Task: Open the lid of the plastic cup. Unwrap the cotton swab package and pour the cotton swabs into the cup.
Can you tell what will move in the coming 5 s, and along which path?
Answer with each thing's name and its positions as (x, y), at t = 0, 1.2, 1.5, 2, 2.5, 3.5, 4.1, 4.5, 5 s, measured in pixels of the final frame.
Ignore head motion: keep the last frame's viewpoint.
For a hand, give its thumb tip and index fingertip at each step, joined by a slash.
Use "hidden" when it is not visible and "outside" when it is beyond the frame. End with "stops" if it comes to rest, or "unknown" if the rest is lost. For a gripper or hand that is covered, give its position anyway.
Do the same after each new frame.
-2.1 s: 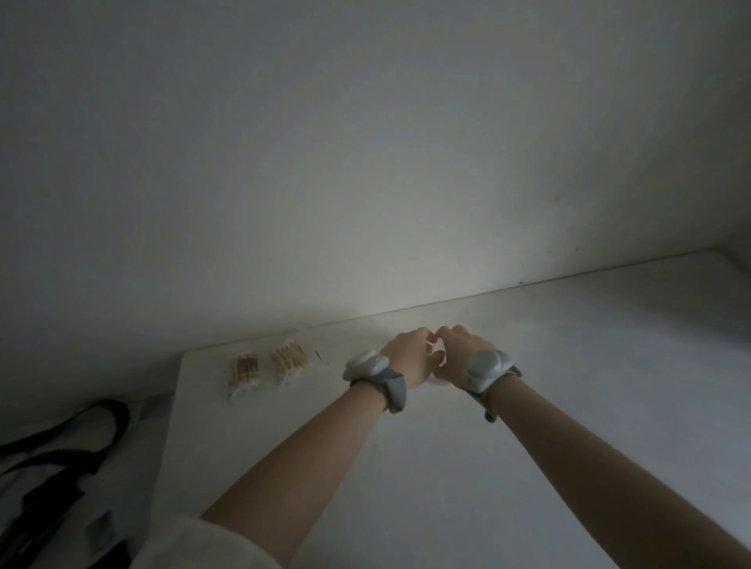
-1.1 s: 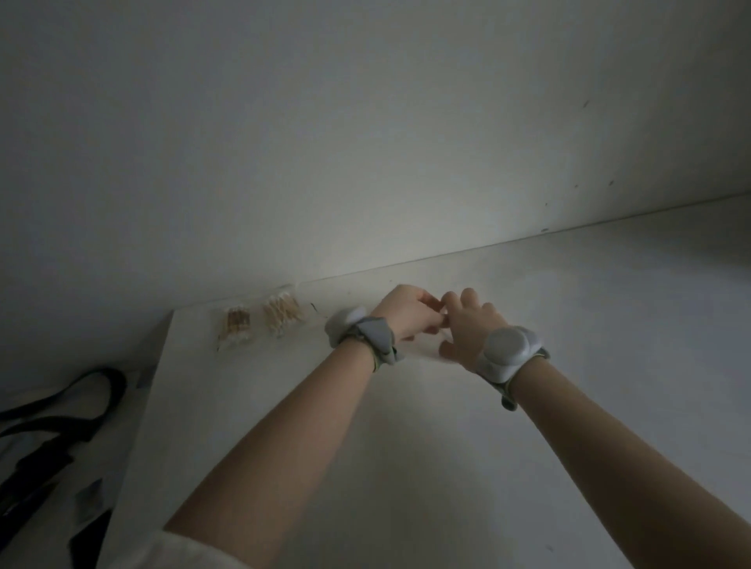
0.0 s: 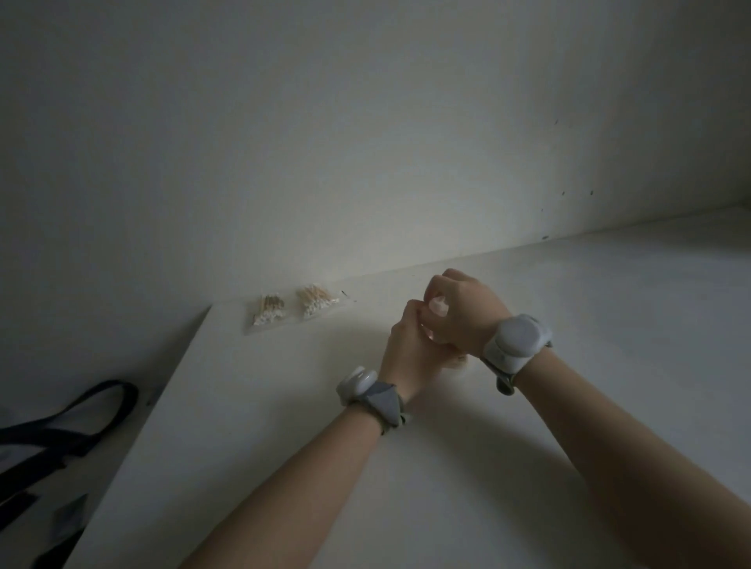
clear round plastic lid: (441, 307) (509, 317) (487, 327) stops
clear cotton swab bag with black mark: (320, 300) (320, 300) (320, 300) (322, 302) (334, 322) (367, 377) (369, 371) (369, 378) (363, 380)
clear cotton swab bag: (268, 311) (268, 311) (268, 311) (267, 307) (263, 324) (253, 380) stops
left hand: (462, 343)/(435, 319) (481, 350)/(443, 307) (425, 314)/(397, 274) (292, 322)/(280, 302) (296, 351)/(291, 344) (352, 347)/(353, 350) (347, 340)/(347, 352) (370, 364)/(357, 351) (353, 350)/(351, 357)
right hand: (421, 305)/(426, 304) (500, 285)/(494, 285) (451, 220)/(439, 217) (289, 319)/(298, 302) (309, 368)/(320, 337) (350, 389)/(364, 314) (367, 363)/(377, 319) (356, 368)/(367, 336) (377, 352)/(375, 363)

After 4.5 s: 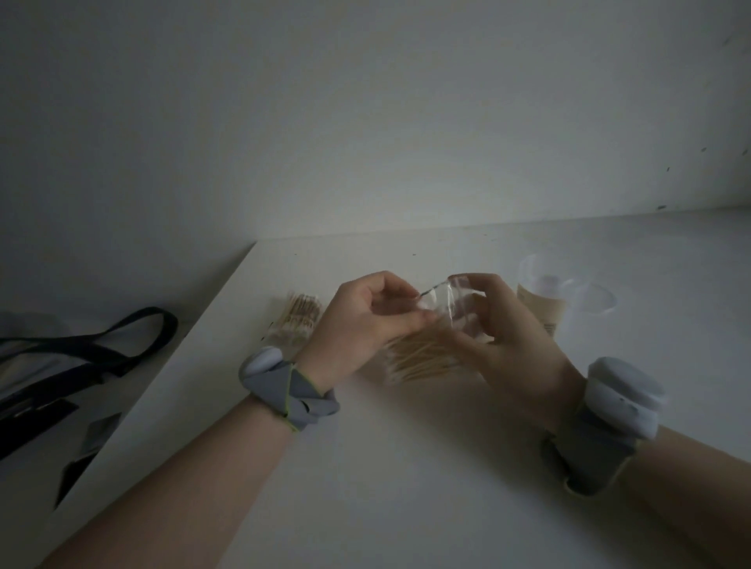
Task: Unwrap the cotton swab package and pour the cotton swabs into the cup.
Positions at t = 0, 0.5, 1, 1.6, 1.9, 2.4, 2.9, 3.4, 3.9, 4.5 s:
clear cotton swab bag with black mark: (429, 339) (420, 341) (427, 337) (419, 336) (419, 333) (420, 335) (433, 318) (421, 309) (428, 310) (439, 313)
left hand: (438, 320)/(426, 301) (416, 301)/(414, 309) (444, 300)/(426, 311) (437, 326)/(428, 320) (410, 339)/(417, 343) (442, 328)/(433, 332) (436, 335)/(436, 338) (435, 315)/(428, 325) (433, 327)/(430, 328) (432, 307)/(425, 308)
right hand: (426, 319)/(441, 283) (448, 307)/(445, 319) (430, 315)/(449, 335) (428, 327)/(423, 327) (429, 334)/(418, 329) (431, 311)/(428, 333) (434, 315)/(434, 328) (443, 306)/(445, 318) (431, 316)/(432, 329) (439, 309)/(444, 292)

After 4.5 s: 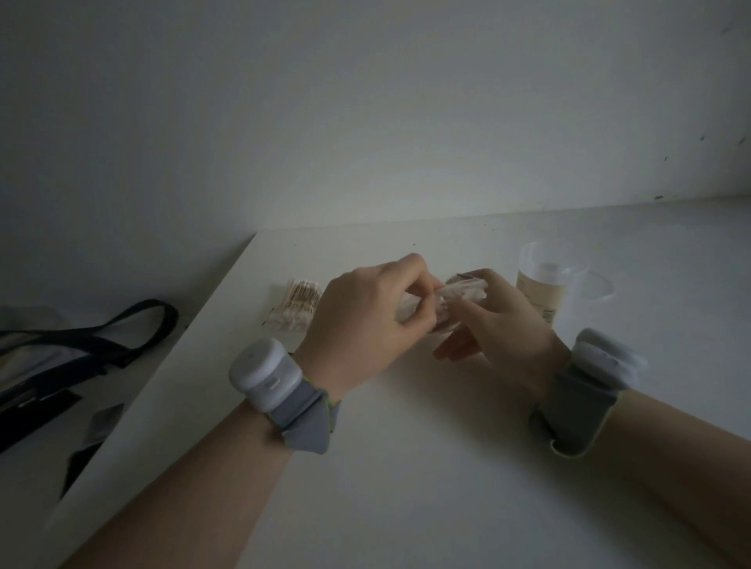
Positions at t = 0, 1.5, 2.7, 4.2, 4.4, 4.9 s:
clear cotton swab bag with black mark: (441, 300) (524, 192) (540, 195) (546, 192) (541, 191) (528, 190)
left hand: (435, 293)/(428, 294) (516, 212)/(518, 200) (546, 211)/(550, 201) (549, 207)/(558, 190) (557, 203)/(562, 182) (540, 208)/(538, 193)
right hand: (441, 296)/(446, 279) (545, 210)/(549, 214) (555, 207)/(557, 211) (543, 199)/(536, 218) (542, 204)/(535, 217) (531, 214)/(534, 222)

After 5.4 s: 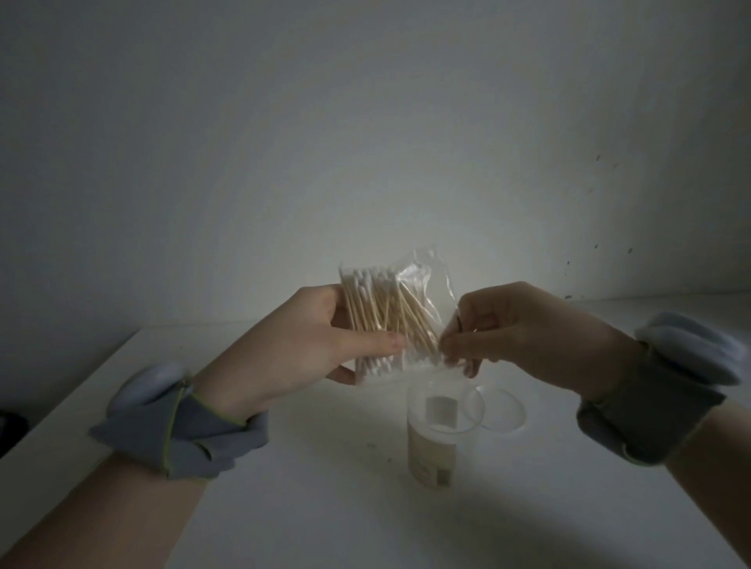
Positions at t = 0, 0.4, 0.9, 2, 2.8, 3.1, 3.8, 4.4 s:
clear cotton swab bag with black mark: (399, 317) (403, 314) (411, 318) (419, 329) stops
left hand: (409, 335)/(409, 315) (410, 334)/(410, 313) (419, 338)/(420, 316) (427, 351)/(430, 332) (429, 351)/(429, 333) (421, 347)/(421, 326) stops
right hand: (435, 348)/(438, 352) (440, 346)/(443, 351) (450, 343)/(458, 350) (446, 360)/(448, 361) (442, 360)/(447, 361) (446, 351)/(456, 355) (452, 349)/(455, 351) (454, 354)/(459, 357)

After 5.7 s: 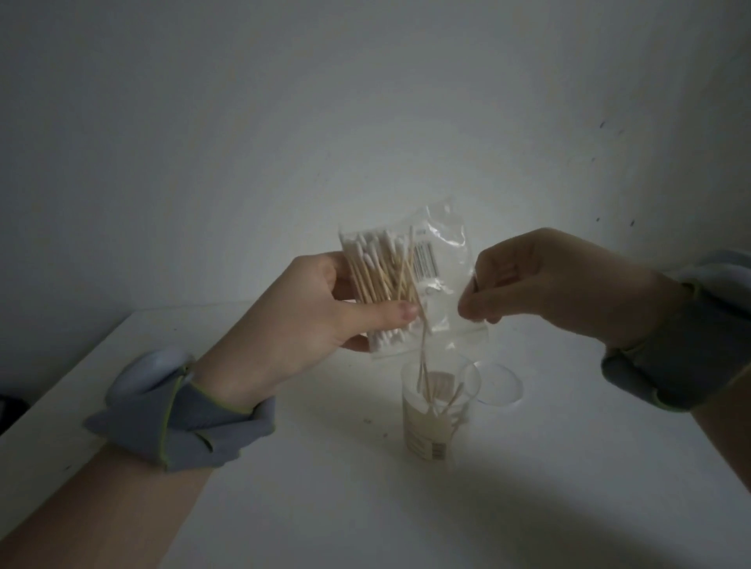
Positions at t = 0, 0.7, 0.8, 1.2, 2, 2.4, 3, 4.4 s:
clear cotton swab bag with black mark: (410, 282) (420, 305) (424, 304) (417, 288) (422, 292) (418, 289) (379, 271) (213, 345)
single cotton swab: hidden hidden hidden hidden (330, 411) (330, 411) (330, 411) (312, 350)
left hand: (419, 311)/(418, 288) (430, 330)/(429, 303) (426, 327)/(431, 302) (412, 310)/(415, 289) (418, 318)/(420, 294) (415, 313)/(418, 291) (376, 293)/(383, 281) (212, 367)/(210, 362)
right hand: (451, 308)/(464, 311) (406, 333)/(410, 331) (405, 329)/(405, 322) (422, 328)/(422, 327) (451, 316)/(450, 317) (443, 322)/(437, 309) (428, 338)/(405, 303) (335, 329)/(336, 330)

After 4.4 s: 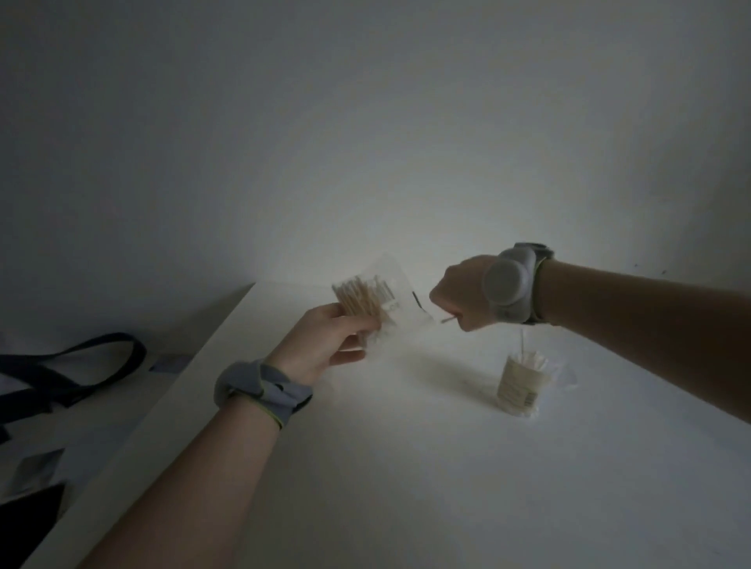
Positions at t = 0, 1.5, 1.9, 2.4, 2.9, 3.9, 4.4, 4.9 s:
clear plastic cup with label: (524, 382) (553, 328) (554, 328) (541, 330) (536, 336) (555, 334) (539, 363) (547, 377)
clear cotton swab bag with black mark: (381, 305) (489, 229) (492, 229) (493, 234) (490, 237) (488, 235) (497, 247) (503, 255)
left hand: (379, 320)/(378, 316) (484, 245)/(488, 237) (485, 245)/(492, 238) (487, 252)/(494, 244) (484, 252)/(490, 243) (482, 250)/(487, 243) (489, 261)/(495, 253) (497, 271)/(503, 263)
right hand: (459, 309)/(460, 310) (546, 346)/(560, 284) (543, 347)/(563, 285) (552, 355)/(556, 300) (545, 360)/(548, 304) (566, 328)/(563, 296) (532, 368)/(529, 317) (540, 369)/(527, 323)

